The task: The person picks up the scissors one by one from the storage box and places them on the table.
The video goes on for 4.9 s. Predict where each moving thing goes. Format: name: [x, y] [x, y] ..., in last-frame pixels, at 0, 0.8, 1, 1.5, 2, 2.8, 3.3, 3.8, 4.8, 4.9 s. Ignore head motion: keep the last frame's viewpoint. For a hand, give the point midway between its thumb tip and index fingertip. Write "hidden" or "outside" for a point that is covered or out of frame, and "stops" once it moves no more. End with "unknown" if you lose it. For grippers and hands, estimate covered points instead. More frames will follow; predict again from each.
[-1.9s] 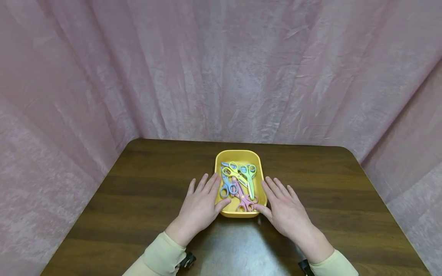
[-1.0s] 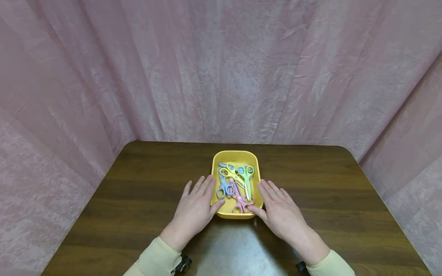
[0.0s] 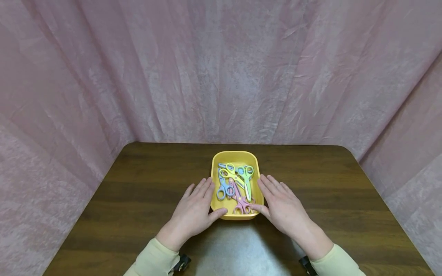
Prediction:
right hand: [253, 192] [245, 181] [244, 179] [242, 174] [240, 175] [239, 175] [239, 177] [240, 178] [244, 184] [245, 184]

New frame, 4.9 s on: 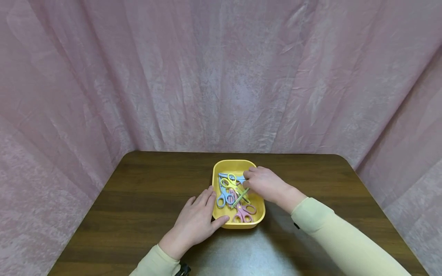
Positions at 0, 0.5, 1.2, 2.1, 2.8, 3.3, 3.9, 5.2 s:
green scissors: [246, 192] [249, 186] [261, 181] [279, 190] [283, 192] [282, 196] stops
right hand: [246, 192] [250, 187] [260, 183] [276, 191] [280, 194] [281, 198] [285, 197] [281, 216]

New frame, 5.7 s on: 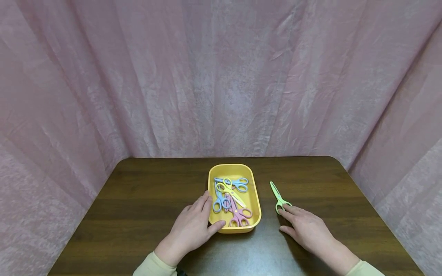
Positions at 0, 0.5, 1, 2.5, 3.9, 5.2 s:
green scissors: [279, 199] [283, 195] [292, 188] [313, 178] [327, 171] [327, 170]
right hand: [277, 219] [279, 214] [287, 206] [304, 192] [318, 183] [321, 183]

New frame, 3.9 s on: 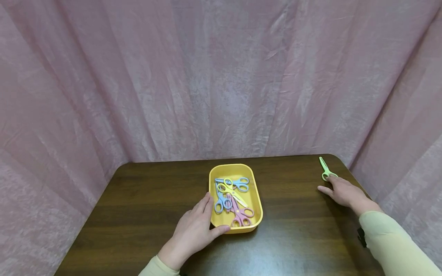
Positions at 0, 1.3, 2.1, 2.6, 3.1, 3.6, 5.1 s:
right hand: [319, 182] [322, 182] [317, 180] [305, 180] [291, 181] [275, 185] [244, 196]

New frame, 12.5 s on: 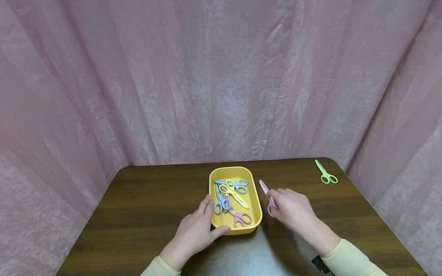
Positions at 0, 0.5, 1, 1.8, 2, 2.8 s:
pink scissors: [269, 197] [272, 202] [273, 205] stops
right hand: [269, 202] [273, 208] [274, 212] stops

